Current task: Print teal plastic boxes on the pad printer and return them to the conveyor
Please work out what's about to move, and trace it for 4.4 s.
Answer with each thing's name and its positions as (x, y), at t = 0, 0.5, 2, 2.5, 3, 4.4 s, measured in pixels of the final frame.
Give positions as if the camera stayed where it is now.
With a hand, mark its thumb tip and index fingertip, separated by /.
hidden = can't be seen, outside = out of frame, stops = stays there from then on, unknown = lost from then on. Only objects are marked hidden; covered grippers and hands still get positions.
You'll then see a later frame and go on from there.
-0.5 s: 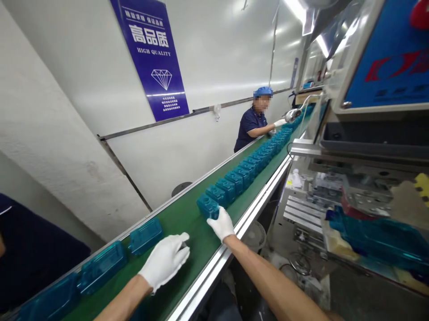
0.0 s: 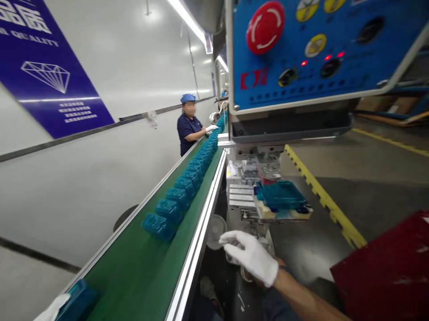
teal plastic box: (282, 195) (279, 190) (171, 238) (160, 223) stops
teal plastic box: (132, 258) (192, 195) (282, 197) (282, 197) (278, 192) (229, 229)
teal plastic box: hidden hidden outside outside (209, 220) (284, 201)
right hand: (226, 246)/(221, 240) (288, 199)/(286, 187) (176, 251)/(177, 235) (190, 248)/(189, 235) (289, 198)/(285, 188) (224, 248)/(225, 229)

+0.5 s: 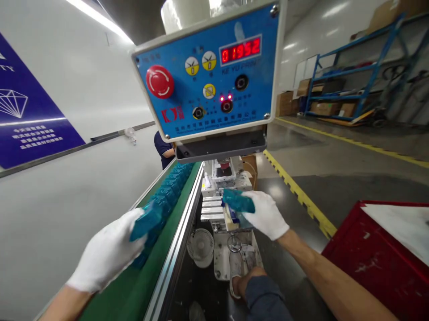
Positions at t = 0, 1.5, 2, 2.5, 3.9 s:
teal plastic box: (239, 201) (128, 272) (114, 257) stops
teal plastic box: (145, 221) (242, 208) (242, 208) (237, 204) (191, 250)
teal plastic box: hidden outside outside (157, 247) (236, 214)
left hand: (140, 232)/(144, 216) outside unknown
right hand: (246, 209)/(244, 197) (136, 286)/(141, 265) (153, 279)/(154, 263) (247, 209)/(243, 199) (183, 273)/(187, 251)

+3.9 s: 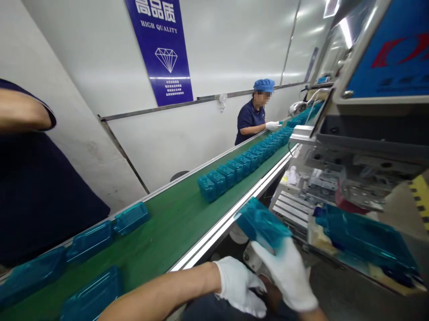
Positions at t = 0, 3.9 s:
left hand: (265, 320)/(264, 301) (222, 206)/(231, 194)
right hand: (252, 237)/(258, 223) (359, 239)/(351, 219)

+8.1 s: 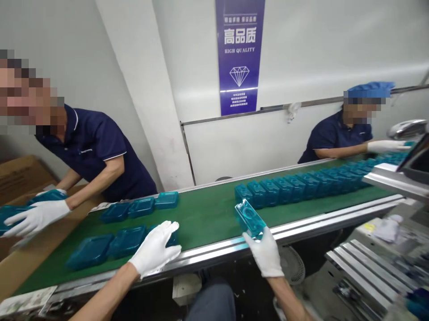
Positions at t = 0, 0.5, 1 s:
teal plastic box: (251, 219) (231, 192) (231, 192)
teal plastic box: (164, 237) (171, 220) hidden
left hand: (175, 249)/(177, 229) (168, 230)/(173, 216) unknown
right hand: (244, 231)/(251, 227) (231, 214)/(241, 208) outside

